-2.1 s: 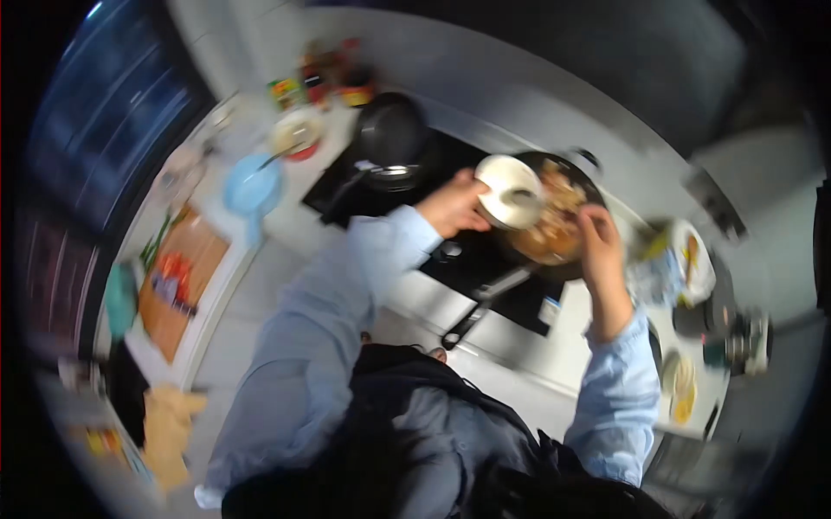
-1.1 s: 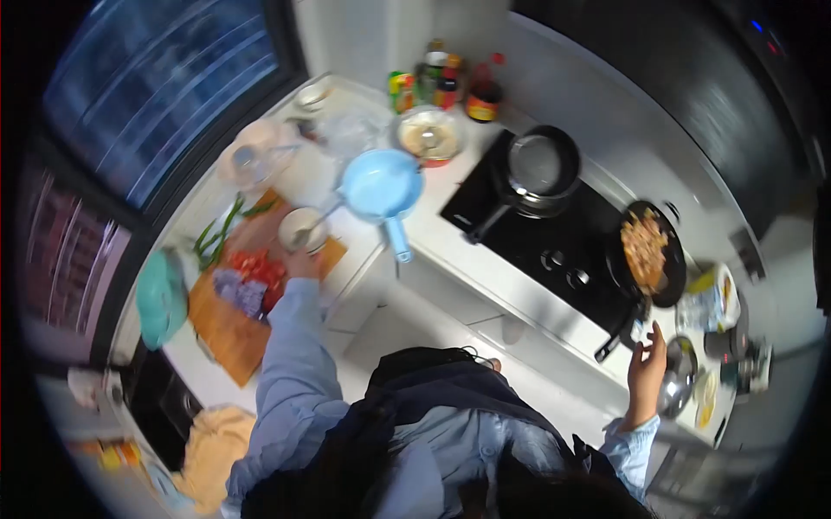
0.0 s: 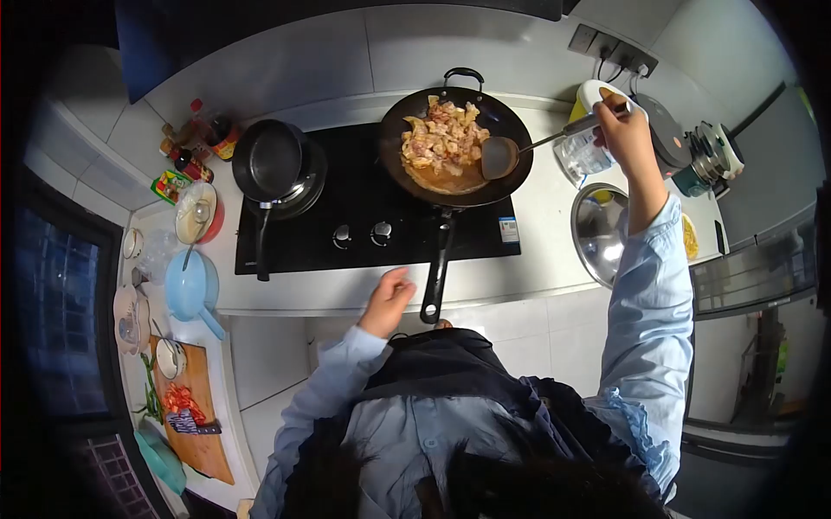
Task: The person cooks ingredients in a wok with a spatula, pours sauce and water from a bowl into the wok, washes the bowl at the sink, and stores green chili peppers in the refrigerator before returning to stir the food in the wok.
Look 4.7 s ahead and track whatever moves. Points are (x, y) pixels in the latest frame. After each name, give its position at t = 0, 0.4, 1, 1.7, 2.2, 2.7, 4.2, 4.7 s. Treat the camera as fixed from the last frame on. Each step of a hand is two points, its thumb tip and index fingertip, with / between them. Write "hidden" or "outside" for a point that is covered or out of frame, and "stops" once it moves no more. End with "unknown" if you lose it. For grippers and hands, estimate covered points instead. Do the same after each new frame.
metal spatula: (535, 143) (512, 146) (509, 168) (496, 185) (488, 177) (494, 137) (492, 172) (487, 179)
left hand: (406, 288)/(404, 272) (446, 269)/(446, 268) stops
right hand: (594, 107)/(595, 118) (544, 200)/(542, 194) (544, 230)/(538, 222) (541, 250)/(530, 244) (535, 250)/(531, 241) (526, 194)/(521, 185) (540, 229)/(531, 222) (546, 236)/(535, 231)

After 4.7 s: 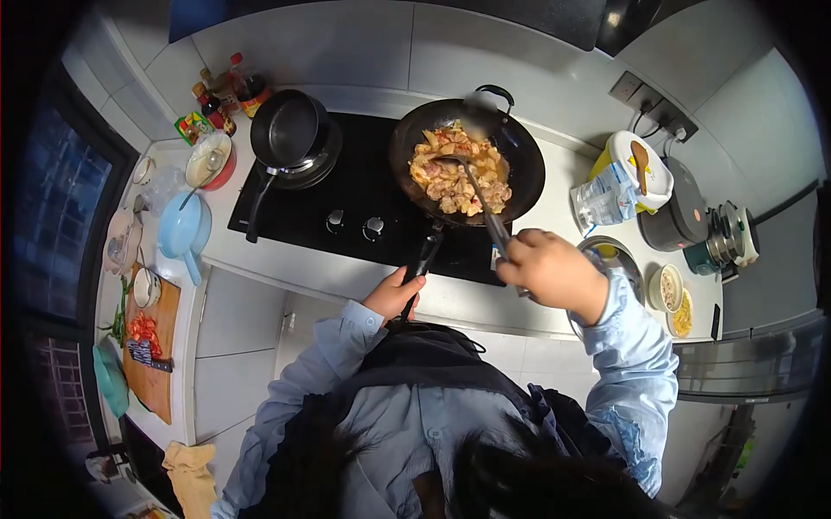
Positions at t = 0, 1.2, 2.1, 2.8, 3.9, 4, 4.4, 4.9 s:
metal spatula: (482, 201) (523, 215) (477, 223) (477, 223) (477, 223) (477, 223) (494, 210) (541, 229)
white and blue seasoning bag: (604, 201) (604, 201) (604, 201) (618, 190) (351, 157) (323, 150) (349, 115) (390, 123)
crumpled clear plastic wrapper: hidden hidden hidden hidden hidden (255, 166) (276, 117) (323, 107)
left hand: (421, 278)/(426, 278) (421, 278)/(428, 275) (418, 279)/(424, 275) (374, 250)/(379, 241) (315, 226)/(315, 192) (300, 214)/(285, 180) (318, 168)/(297, 137) (360, 150)/(339, 119)
right hand: (524, 274)/(513, 266) (578, 292)/(560, 282) (541, 258)/(543, 238) (627, 198)/(627, 193) (464, 200)/(464, 163) (482, 239)/(500, 192) (502, 284)/(509, 251) (545, 310)/(550, 279)

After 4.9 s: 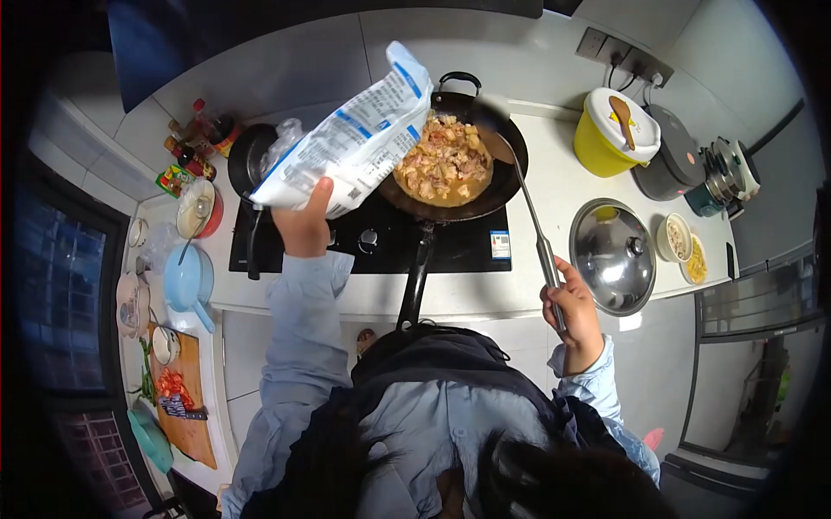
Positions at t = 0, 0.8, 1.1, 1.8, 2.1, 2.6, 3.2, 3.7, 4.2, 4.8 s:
metal spatula: (531, 210) (543, 219) (545, 221) (541, 219) (540, 218) (538, 214) (525, 208) (491, 199) stops
white and blue seasoning bag: (353, 140) (388, 138) (392, 131) (369, 114) (371, 158) (381, 147) (333, 142) (375, 162) (574, 211) (588, 177)
crumpled clear plastic wrapper: (282, 143) (329, 122) (333, 114) (316, 106) (312, 151) (321, 145) hidden hidden (533, 244) (286, 276)
left hand: (328, 176)/(302, 149) (359, 160)/(340, 139) (363, 152)/(345, 133) (351, 135)/(331, 120) (339, 180)/(319, 162) (354, 176)/(331, 155) (321, 180)/(328, 160) (359, 205)/(385, 193) (495, 251)/(521, 244) (285, 300)/(294, 283)
right hand: (549, 293)/(549, 260) (562, 300)/(557, 270) (564, 302)/(559, 271) unknown

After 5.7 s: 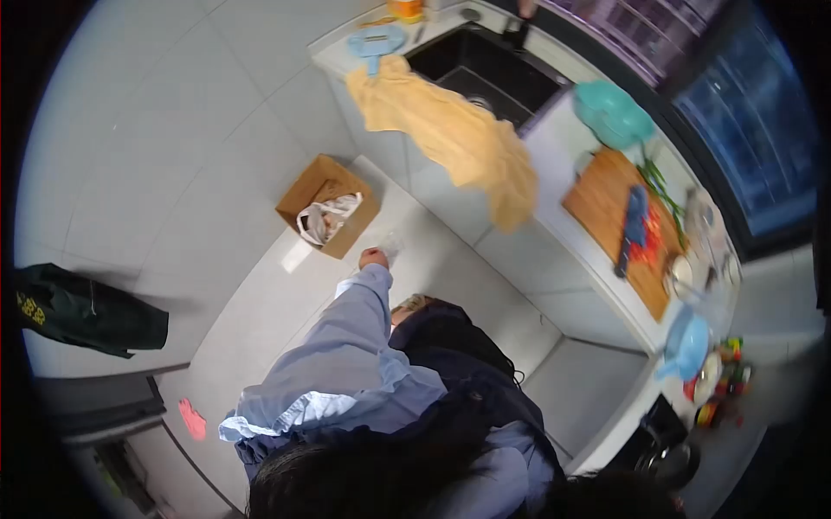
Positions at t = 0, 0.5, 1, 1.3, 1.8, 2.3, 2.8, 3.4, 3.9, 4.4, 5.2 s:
left hand: (387, 248)/(387, 246) (314, 221)/(313, 219) (405, 248)/(404, 245) (534, 271)/(536, 265) (514, 485)/(522, 482) outside outside stops
right hand: (665, 428)/(669, 421) (610, 271)/(623, 254) (505, 141)/(507, 120) (619, 333)/(629, 311) outside outside outside outside outside outside outside

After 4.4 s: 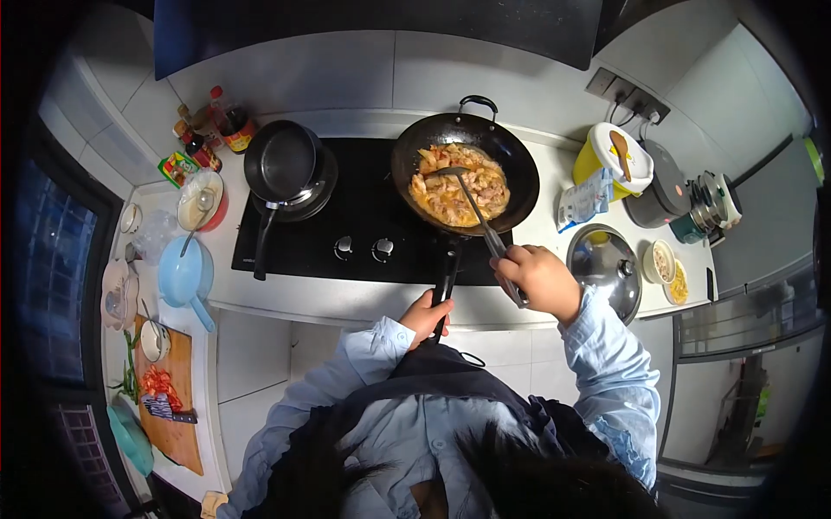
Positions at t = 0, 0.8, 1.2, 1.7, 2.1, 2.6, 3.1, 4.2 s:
metal spatula: (478, 214) (465, 228) (471, 220) (515, 190) (558, 150) (521, 161) (534, 239) (502, 224)
right hand: (507, 279)/(500, 266) (488, 286)/(484, 275) (493, 280)/(484, 267) (556, 215)/(556, 208) (597, 117)/(601, 131) (571, 169)/(568, 170) (579, 304)/(575, 297) (540, 290)/(532, 281)

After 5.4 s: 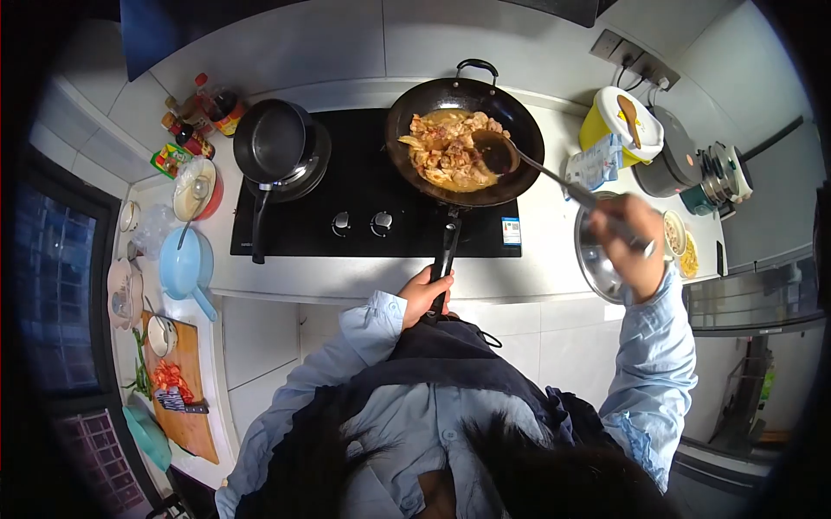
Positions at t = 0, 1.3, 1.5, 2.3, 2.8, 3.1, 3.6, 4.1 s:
metal spatula: (549, 174) (513, 166) (542, 181) (553, 167) (546, 144) (506, 146) (561, 177) (546, 169)
right hand: (591, 218)/(595, 212) (567, 198)/(563, 197) (602, 222)/(596, 221) (617, 190)/(609, 194) (623, 185)/(613, 189) (580, 169)/(573, 175) (632, 216)/(625, 218) (613, 199)/(605, 204)

